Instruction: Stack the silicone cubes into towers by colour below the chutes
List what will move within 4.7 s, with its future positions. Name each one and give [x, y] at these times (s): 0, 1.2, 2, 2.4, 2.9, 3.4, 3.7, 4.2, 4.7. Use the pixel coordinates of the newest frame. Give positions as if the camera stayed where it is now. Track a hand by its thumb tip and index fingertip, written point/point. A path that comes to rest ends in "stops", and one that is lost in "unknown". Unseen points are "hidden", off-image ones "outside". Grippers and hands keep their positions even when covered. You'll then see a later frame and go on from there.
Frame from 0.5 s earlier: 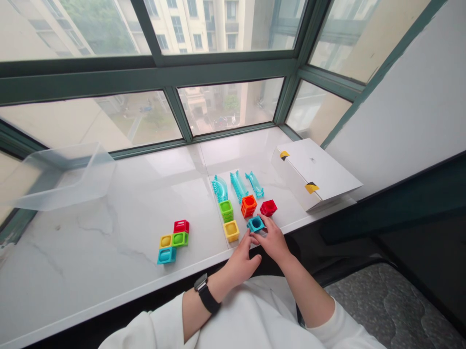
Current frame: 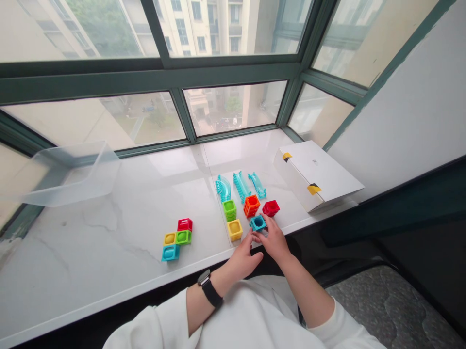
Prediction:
blue cube: [170, 253] [170, 253] [175, 260] [177, 257] [198, 241] [198, 245] [197, 246] [197, 249] [235, 243]
left hand: [264, 256]/[264, 241] [156, 255]/[162, 246] [182, 236]/[187, 230] [180, 236]/[185, 230] [174, 235]/[179, 227] [193, 264]/[189, 255] [191, 263]/[188, 260] [188, 262]/[191, 258] [237, 264]/[224, 238]
right hand: [257, 230]/[260, 214] [187, 256]/[175, 252] [182, 268]/[172, 260] [186, 263]/[180, 262] [206, 247]/[207, 245] [208, 249]/[212, 245] [208, 252]/[211, 239] [205, 261]/[204, 240] [231, 259]/[236, 228]

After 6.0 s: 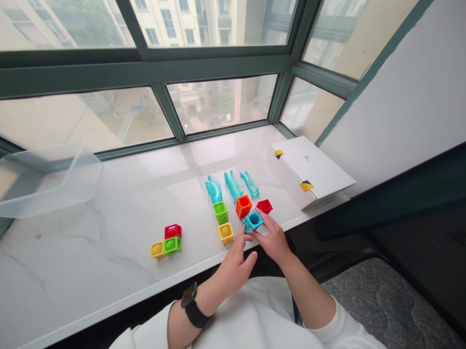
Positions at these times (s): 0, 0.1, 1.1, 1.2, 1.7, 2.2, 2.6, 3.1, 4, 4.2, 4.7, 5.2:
blue cube: [253, 222] [252, 222] [251, 221] [251, 221] [250, 224] [248, 226] [224, 252] stops
yellow cube: [157, 250] [157, 250] [157, 250] [157, 250] [157, 250] [157, 250] [157, 250] [159, 251] [127, 260] [129, 264] [173, 266] [186, 263]
left hand: [254, 254]/[256, 242] [253, 253]/[255, 244] [259, 255]/[258, 247] [259, 256]/[259, 247] [261, 256]/[261, 242] [236, 270]/[241, 257] [130, 252]/[141, 259] [161, 257]/[160, 239] [125, 273]/[119, 259] [124, 280]/[117, 262] [171, 283]/[166, 257] [184, 282]/[178, 255]
right hand: [253, 230]/[256, 210] [252, 231]/[256, 210] [250, 229]/[254, 211] [251, 229]/[255, 211] [251, 229]/[255, 211] [249, 230]/[256, 211] [256, 228]/[262, 210] [172, 257]/[160, 239] [177, 254]/[166, 241] [160, 266]/[151, 241] [183, 274]/[174, 252] [195, 271]/[188, 251]

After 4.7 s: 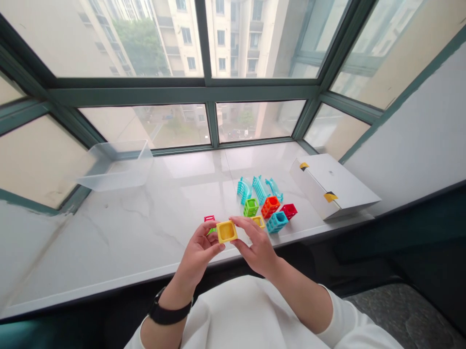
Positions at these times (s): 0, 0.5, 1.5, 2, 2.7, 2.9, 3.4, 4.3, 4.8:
yellow cube: [226, 232] [236, 231] [263, 225] [276, 215] [257, 219] stops
left hand: [224, 244]/[218, 227] [234, 245]/[228, 227] [256, 240]/[249, 220] [255, 235]/[252, 219] [255, 233]/[254, 221] [255, 233]/[255, 221] [257, 232]/[256, 222] [255, 234]/[255, 221] [213, 230]/[204, 221]
right hand: [234, 238]/[231, 220] [242, 239]/[241, 221] [268, 232]/[266, 213] [278, 222]/[276, 205] [264, 223]/[255, 209] [264, 224]/[254, 210] [265, 224]/[255, 209] [265, 224]/[255, 209] [266, 222]/[261, 207]

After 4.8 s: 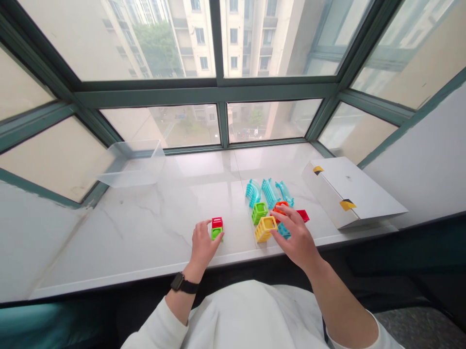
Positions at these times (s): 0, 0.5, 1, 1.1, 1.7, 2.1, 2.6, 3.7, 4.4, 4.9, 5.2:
green cube: [216, 234] [212, 237] [206, 237] [196, 234] [189, 234] [226, 232] [251, 229] [288, 198] [263, 202] stops
red cube: [217, 223] [221, 233] [222, 234] [222, 234] stops
left hand: [220, 232]/[212, 222] [214, 243]/[212, 228] [207, 242]/[206, 232] [200, 239]/[195, 230] [184, 238]/[188, 230] [222, 236]/[224, 224] [244, 230]/[245, 223] [254, 216]/[251, 204] [259, 215]/[258, 204] stops
right hand: [275, 228]/[271, 213] [226, 244]/[219, 228] [225, 236]/[217, 229] [225, 236]/[217, 230] [218, 243]/[214, 221] [239, 239]/[232, 217] [260, 234]/[256, 213] [294, 205]/[291, 192] [269, 207]/[262, 195] stops

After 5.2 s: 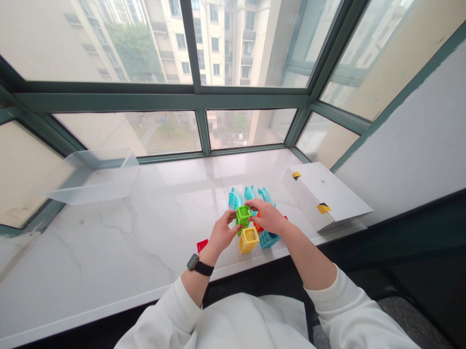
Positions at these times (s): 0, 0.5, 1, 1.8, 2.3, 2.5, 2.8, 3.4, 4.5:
red cube: [202, 245] [202, 245] [202, 245] [202, 245] [202, 245] [202, 249] [198, 241] [183, 262] [195, 266]
left hand: [242, 226]/[238, 215] [242, 227]/[239, 215] [242, 227]/[238, 216] [219, 218]/[216, 210] [199, 259]/[195, 242] [203, 255]/[201, 244] [197, 243]/[196, 235] [179, 256]/[190, 254] [187, 258]/[191, 251]
right hand: [251, 218]/[244, 207] [250, 220]/[243, 208] [250, 222]/[243, 209] [250, 222]/[242, 209] [253, 221]/[244, 202] [267, 212]/[263, 196] [274, 232]/[269, 227] [204, 260]/[195, 240] [201, 276]/[202, 243]

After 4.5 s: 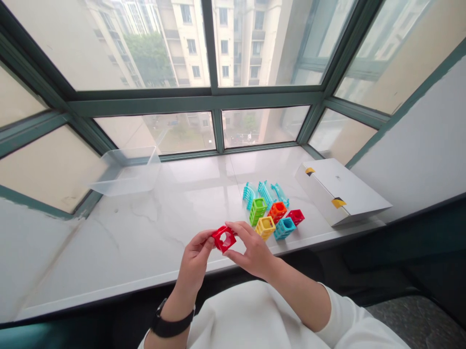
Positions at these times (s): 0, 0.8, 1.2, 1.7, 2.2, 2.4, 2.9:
red cube: [224, 238] [301, 211] [332, 210] [321, 207] [309, 204] stops
left hand: [212, 237]/[215, 233] [224, 239]/[224, 247] [232, 230]/[230, 230] [229, 233]/[226, 233] [226, 230]/[224, 231] stops
right hand: [225, 252]/[225, 224] [279, 228]/[288, 202] [316, 221]/[330, 203] [308, 218]/[316, 204] [298, 216]/[304, 202] stops

